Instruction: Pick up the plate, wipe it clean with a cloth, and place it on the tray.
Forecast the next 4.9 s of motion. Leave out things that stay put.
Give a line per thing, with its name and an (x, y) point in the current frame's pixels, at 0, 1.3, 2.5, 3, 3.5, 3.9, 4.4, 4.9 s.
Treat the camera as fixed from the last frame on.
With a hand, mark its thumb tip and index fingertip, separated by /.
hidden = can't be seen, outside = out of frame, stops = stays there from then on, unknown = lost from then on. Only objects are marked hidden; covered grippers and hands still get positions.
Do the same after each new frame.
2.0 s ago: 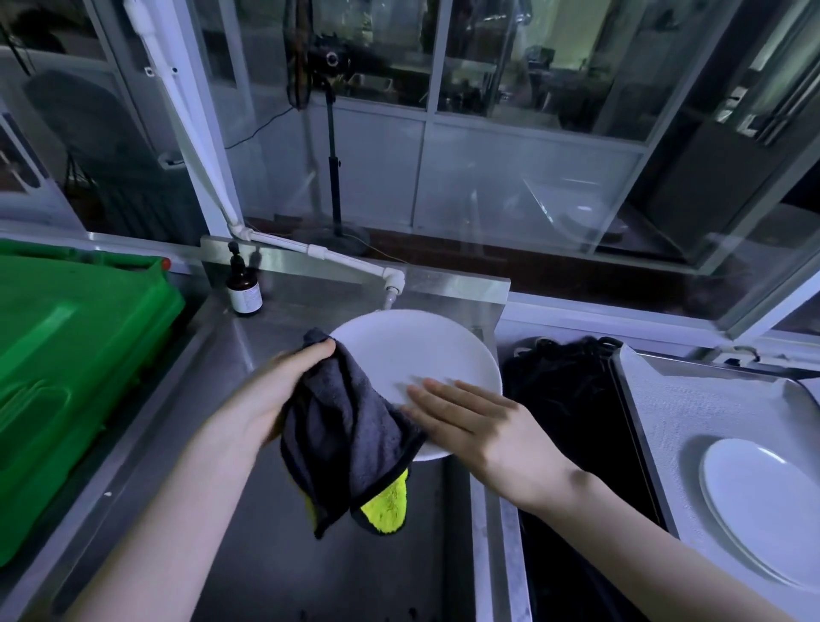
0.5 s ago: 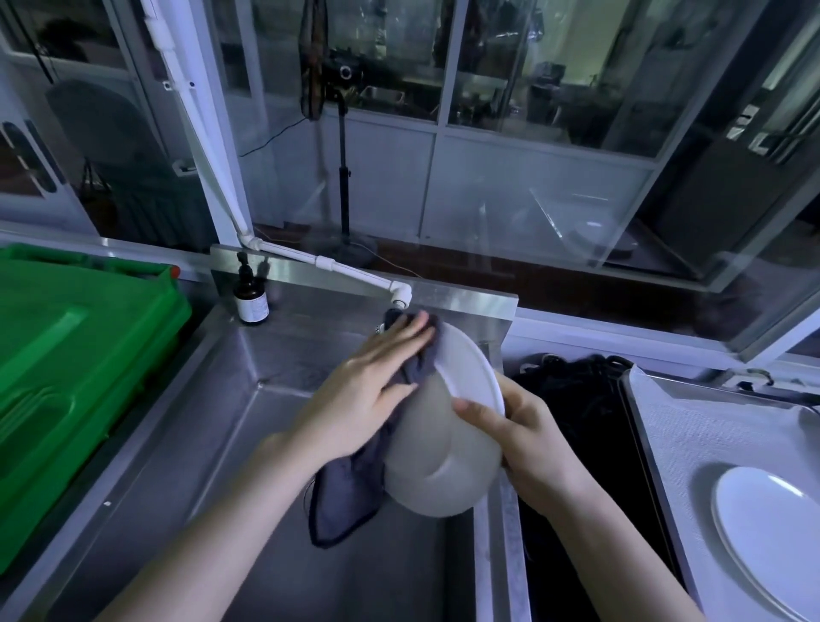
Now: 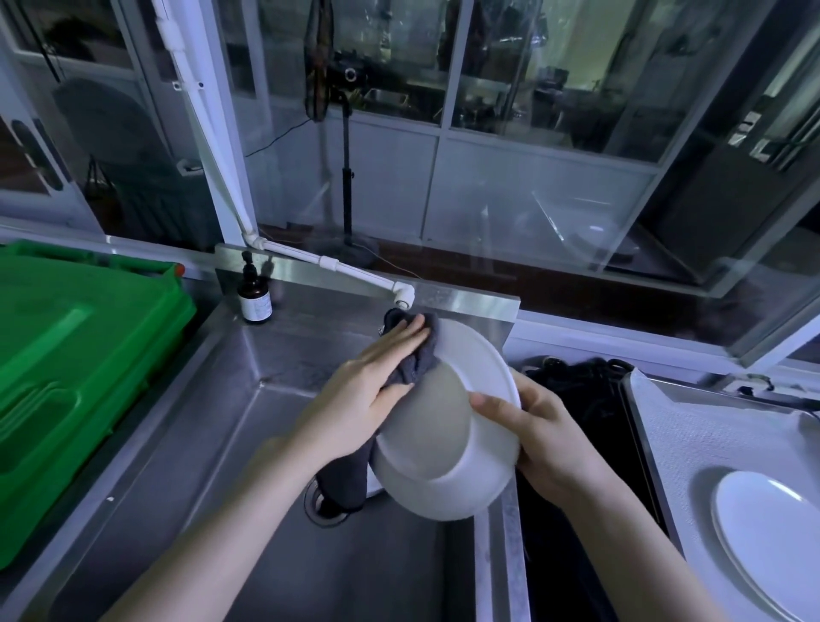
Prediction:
white round plate: (442, 418) (467, 366) (443, 400) (439, 389) (385, 397) (365, 374) (392, 382) (649, 447)
gray and yellow cloth: (365, 423) (387, 467) (363, 471) (357, 465) (342, 478) (308, 430) (332, 470) (523, 532)
left hand: (407, 379)/(421, 321) (389, 413)/(385, 358) (388, 402)/(412, 346) (369, 397)/(400, 339) (356, 404)/(384, 357) (313, 391)/(322, 361) (373, 382)/(379, 391) (546, 447)/(557, 447)
right hand: (474, 394)/(460, 368) (513, 354)/(502, 334) (485, 372)/(471, 355) (490, 361)/(474, 346) (444, 377)/(433, 362) (427, 380)/(423, 359) (449, 454)/(396, 412) (701, 493)/(694, 472)

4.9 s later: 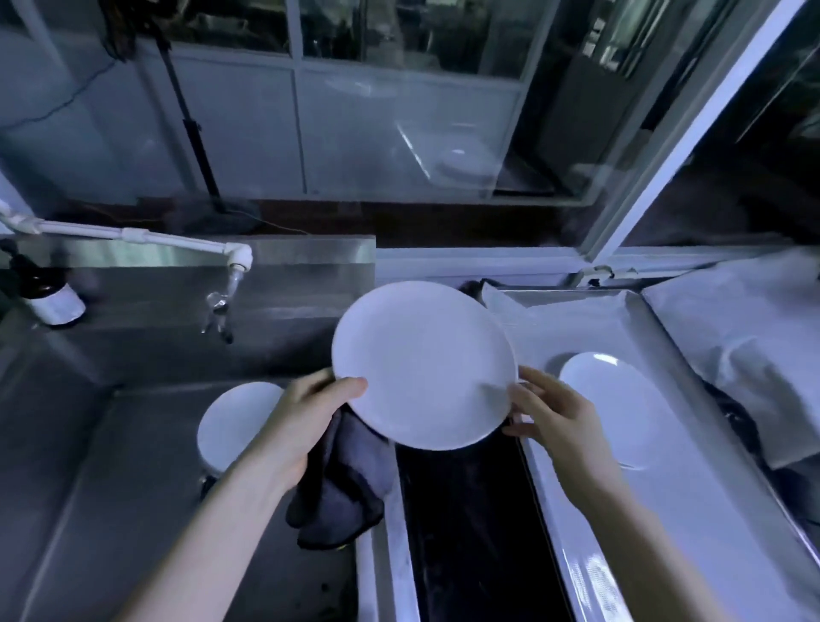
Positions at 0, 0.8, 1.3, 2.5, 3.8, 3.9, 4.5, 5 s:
white round plate: (424, 364) (601, 403) (583, 418) (605, 394) stops
white round plate: (241, 426) (241, 426) (241, 426) (241, 426) (250, 425) (249, 425) (228, 412) (190, 419)
gray and yellow cloth: (343, 477) (550, 439) (541, 443) (407, 423) (165, 452) (159, 448) (101, 448) (91, 445)
left hand: (364, 385)/(373, 383) (584, 395)/(597, 379) (566, 402)/(568, 400) (381, 325)/(380, 331) (161, 443)/(168, 423) (155, 439)/(163, 418) (99, 430)/(108, 411) (87, 463)/(105, 395)
right hand: (510, 389)/(506, 371) (694, 437)/(694, 424) (668, 448)/(666, 440) (402, 442)/(413, 375) (278, 434)/(300, 434) (275, 434)/(298, 437) (259, 421)/(262, 415) (235, 419)/(237, 417)

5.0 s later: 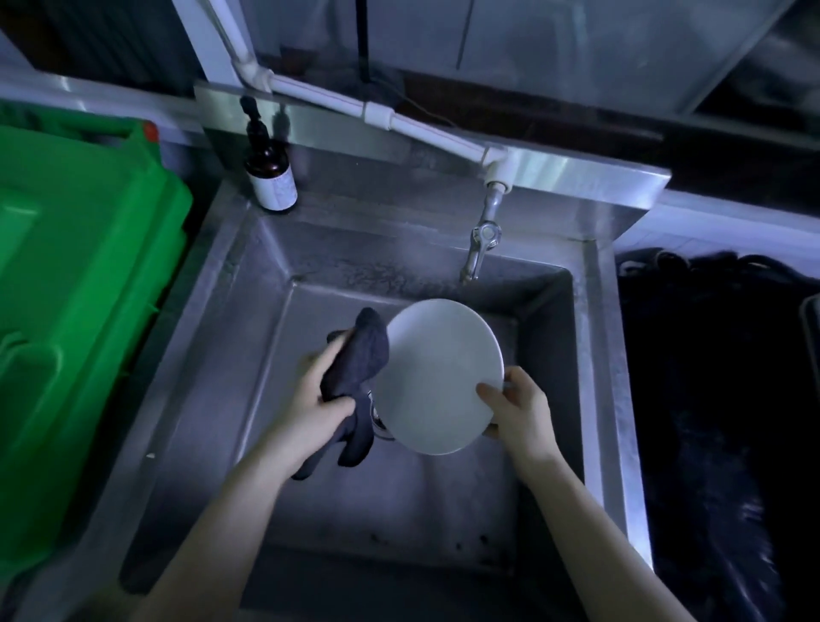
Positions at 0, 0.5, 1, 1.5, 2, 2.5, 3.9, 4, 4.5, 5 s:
white round plate: (436, 376) (476, 375) (516, 351) (509, 343) (505, 353) (500, 378) (495, 422) (505, 392) (506, 431) (514, 417)
gray and yellow cloth: (351, 387) (457, 405) (442, 350) (450, 336) (421, 328) (405, 352) (364, 423) (354, 411) (400, 414) (432, 380)
left hand: (344, 404)/(366, 333) (455, 427)/(510, 411) (441, 278)/(442, 268) (458, 383)/(477, 358) (492, 347)/(506, 302) (510, 418)/(543, 325) (516, 429)/(528, 332) (500, 396)/(482, 289) (518, 409)/(550, 329) (523, 460)/(553, 377)
right hand: (481, 387)/(486, 387) (532, 416)/(541, 422) (569, 389)/(572, 391) (555, 389)/(554, 390) (540, 400)/(552, 406) (531, 413)/(541, 424) (530, 435)/(531, 442) (555, 422)/(554, 415) (547, 436)/(545, 434) (556, 428)/(548, 426)

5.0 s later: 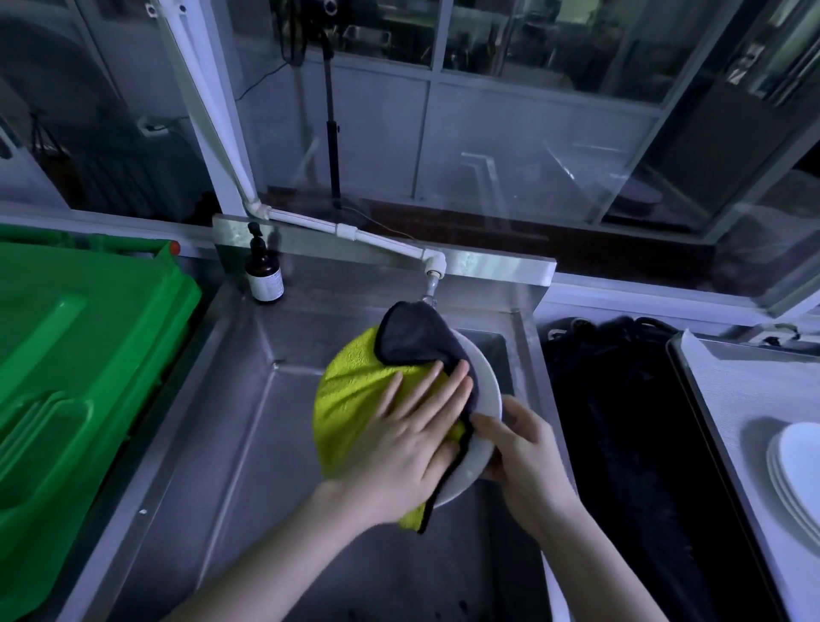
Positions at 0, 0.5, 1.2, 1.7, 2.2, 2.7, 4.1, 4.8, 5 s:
white round plate: (446, 418) (443, 422) (435, 448) (420, 379) (431, 430) (433, 432) (439, 391) (423, 404) (442, 463)
gray and yellow cloth: (384, 391) (372, 431) (364, 437) (389, 453) (358, 455) (340, 450) (380, 448) (370, 457) (359, 458)
left hand: (451, 442)/(466, 382) (406, 368)/(374, 313) (424, 372)/(414, 349) (349, 362)/(354, 379) (370, 360)/(356, 390) (389, 364)/(369, 380) (365, 348)/(358, 385) (363, 358)/(354, 384) (419, 383)/(386, 395)
right hand: (472, 418)/(466, 416) (485, 379)/(487, 388) (447, 369)/(452, 379) (482, 372)/(481, 380) (468, 348)/(479, 382) (469, 355)/(486, 395) (499, 340)/(492, 373) (501, 356)/(486, 357) (448, 381)/(496, 400)

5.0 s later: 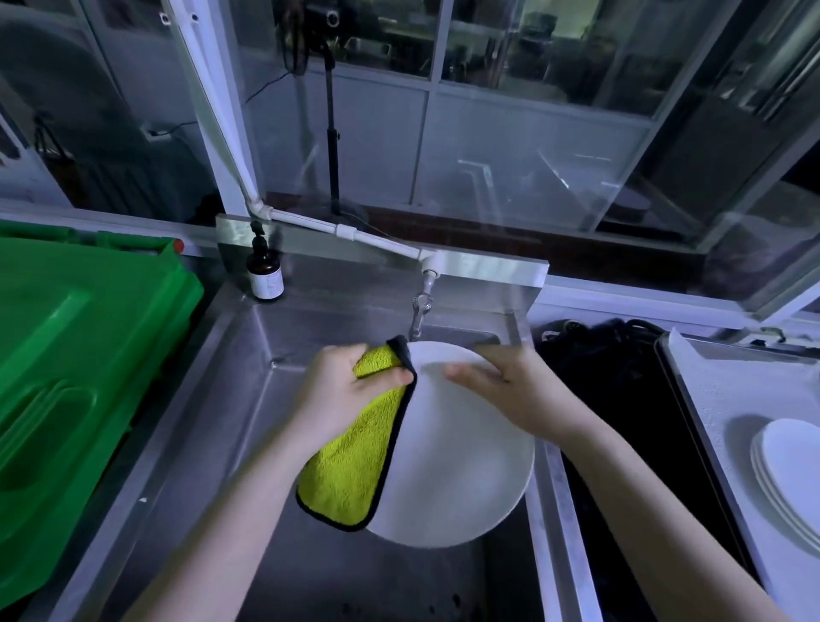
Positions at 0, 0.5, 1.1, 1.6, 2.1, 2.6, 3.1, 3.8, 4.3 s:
white round plate: (436, 444) (418, 391) (413, 383) (422, 385) (428, 444) (425, 428) (409, 382) (406, 369) (423, 386)
gray and yellow cloth: (356, 439) (364, 441) (374, 440) (375, 434) (347, 447) (352, 444) (382, 448) (348, 421) (340, 350)
left hand: (414, 368)/(382, 381) (358, 344)/(351, 374) (350, 349)/(347, 379) (362, 347)/(359, 370) (395, 370)/(386, 382) (382, 360)/(357, 389) (350, 363)/(354, 379) (333, 330)/(344, 339) (405, 348)/(411, 300)
right hand: (441, 365)/(487, 385) (480, 345)/(473, 356) (470, 352)/(457, 373) (478, 327)/(469, 360) (434, 361)/(463, 383) (447, 345)/(468, 372) (476, 365)/(452, 383) (442, 409)/(402, 400) (432, 387)/(421, 391)

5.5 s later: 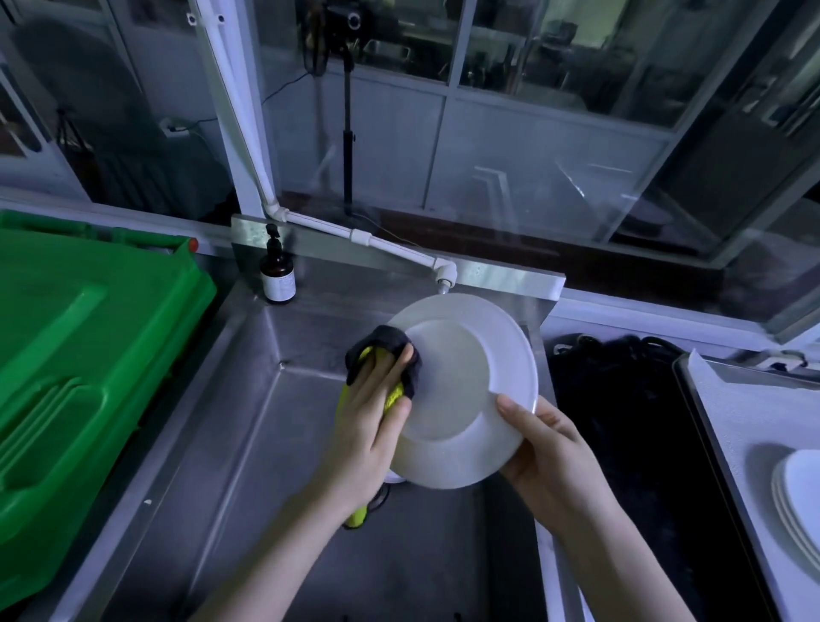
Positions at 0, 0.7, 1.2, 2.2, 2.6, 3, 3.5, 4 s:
white round plate: (452, 390) (497, 332) (472, 353) (437, 401) (437, 395) (443, 379) (442, 379) (470, 374)
gray and yellow cloth: (375, 391) (403, 428) (385, 418) (365, 383) (370, 367) (389, 383) (396, 381) (399, 391)
left hand: (403, 391)/(406, 347) (435, 425)/(431, 369) (427, 401)/(430, 352) (382, 368)/(393, 325) (437, 397)/(443, 344) (432, 419)/(443, 363) (434, 425)/(450, 371) (439, 428)/(453, 375)
right hand: (500, 400)/(478, 388) (548, 342)/(528, 320) (518, 360)/(497, 346) (493, 382)/(466, 378) (470, 383)/(452, 383) (478, 377)/(456, 374) (481, 374)/(460, 370) (511, 374)/(487, 366)

